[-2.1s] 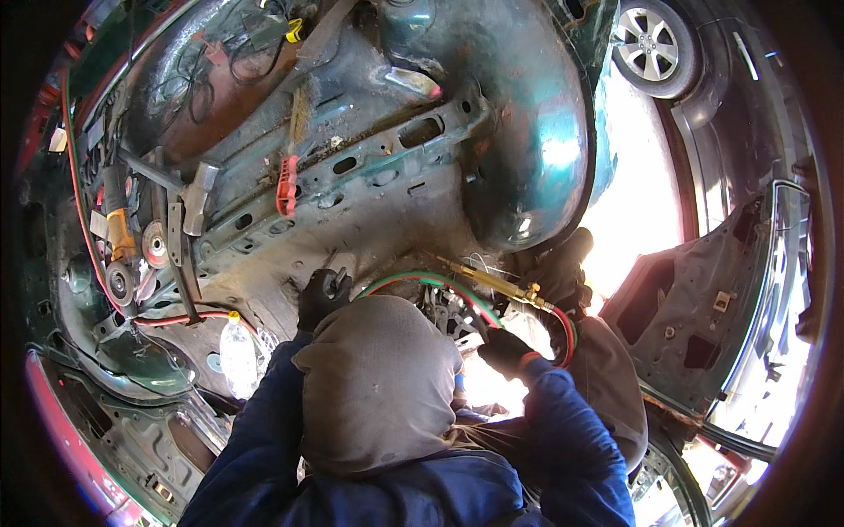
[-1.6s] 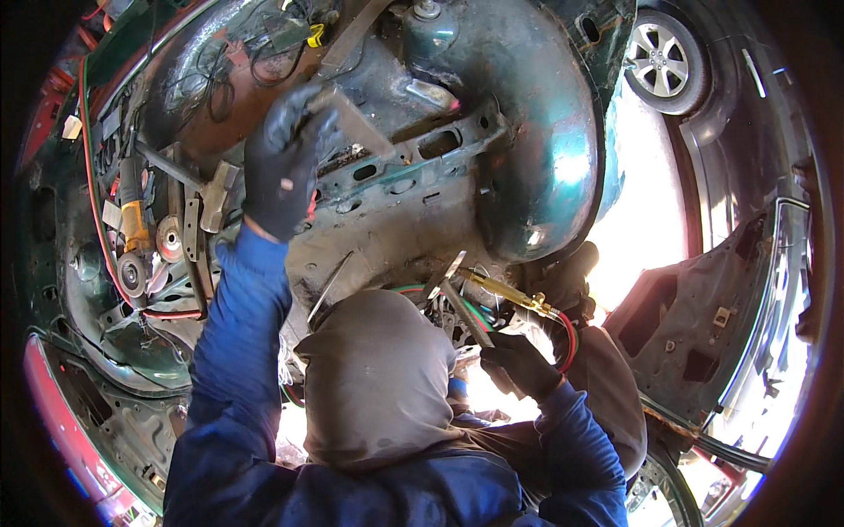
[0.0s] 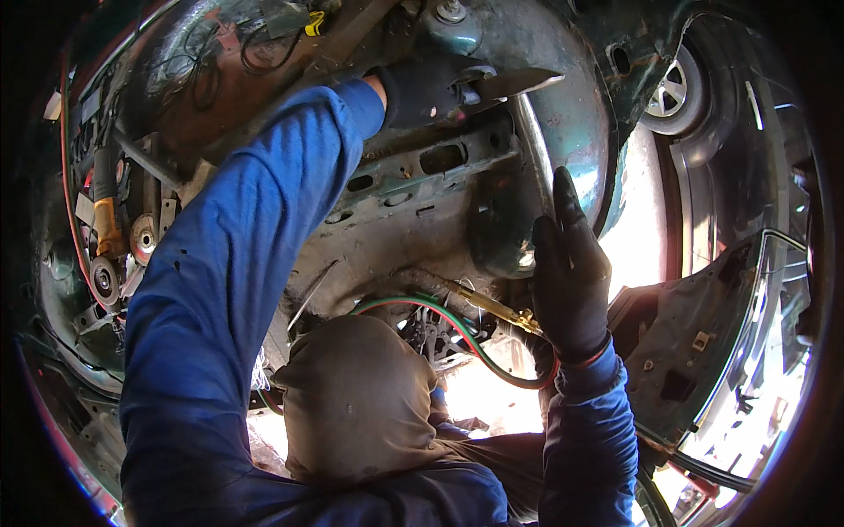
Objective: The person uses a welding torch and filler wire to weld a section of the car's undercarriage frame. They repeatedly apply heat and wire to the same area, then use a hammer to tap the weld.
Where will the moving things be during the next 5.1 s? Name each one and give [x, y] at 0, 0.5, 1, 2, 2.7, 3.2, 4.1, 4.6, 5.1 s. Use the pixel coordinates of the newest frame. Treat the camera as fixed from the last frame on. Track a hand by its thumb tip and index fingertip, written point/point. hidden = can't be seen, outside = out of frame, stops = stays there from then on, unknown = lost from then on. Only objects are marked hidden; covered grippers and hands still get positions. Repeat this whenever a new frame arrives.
metal-handled body hammer: [534, 145] [569, 133] [564, 149] [547, 120] [506, 231] [406, 305] [391, 309] stops
flat steel bar: [471, 90] [483, 83] [489, 92] [426, 60] [319, 122] [338, 294] hidden hidden hidden
brass welding torch with hoses: [493, 306] [493, 306] [493, 306] [493, 306] [493, 306] [493, 306] [484, 301] [486, 334] [573, 336]
left hand: [456, 103]/[489, 71] [459, 93]/[486, 63] [468, 102]/[494, 71] [416, 74]/[426, 49] [331, 145]/[340, 127] [328, 310]/[322, 306] [332, 324]/[322, 311] [333, 320]/[324, 306] [344, 325]/[344, 306]
right hand: [550, 232]/[564, 178] [568, 240]/[586, 179] [560, 242]/[577, 182] [539, 220]/[557, 161] [512, 284]/[522, 252] [432, 341]/[432, 313] [498, 322]/[507, 287] [508, 364]/[518, 338] [589, 412]/[631, 372]

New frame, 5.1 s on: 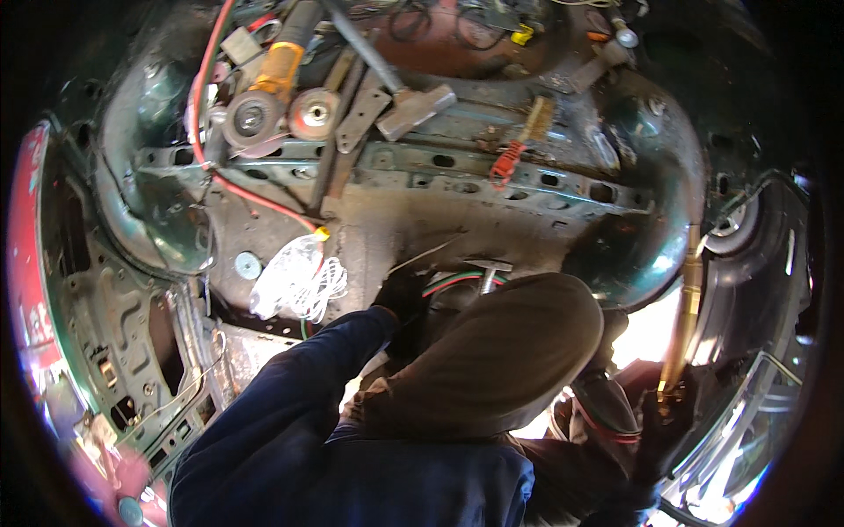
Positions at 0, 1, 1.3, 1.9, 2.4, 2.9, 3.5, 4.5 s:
brass welding torch with hoses: [687, 310] [565, 312] [572, 319] [572, 309] stops
left hand: [428, 290]/[434, 273] [376, 323]/[373, 311] [371, 326]/[368, 315] [361, 327]/[357, 315] [359, 330]/[354, 317] [369, 326]/[365, 313] [437, 212]/[444, 190] [475, 5]/[482, 7]
right hand: [651, 393]/[682, 369] [575, 333]/[576, 333] [584, 324]/[576, 319] [596, 316]/[589, 317] [575, 316]/[579, 318] [579, 314]/[594, 311] [644, 296]/[668, 296] [639, 291]/[666, 285]

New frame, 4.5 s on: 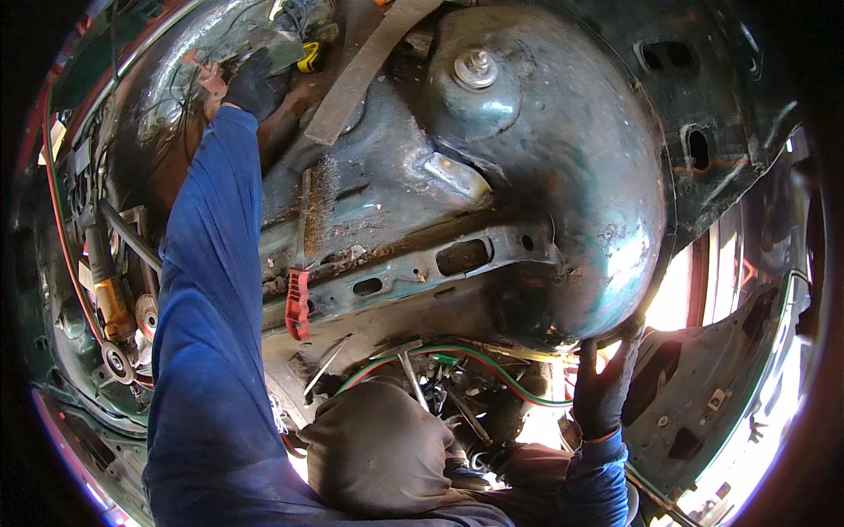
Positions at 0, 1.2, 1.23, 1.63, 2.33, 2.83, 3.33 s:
gray sheet metal piece: [281, 47] [675, 349] [719, 344] [519, 104] [514, 102] [501, 103] [480, 89]
left hand: [267, 53]/[278, 48] [266, 492]/[259, 482] [259, 524]/[243, 525] [532, 464]/[545, 444] [573, 466]/[610, 439] [572, 464]/[586, 451] [580, 469]/[611, 446]

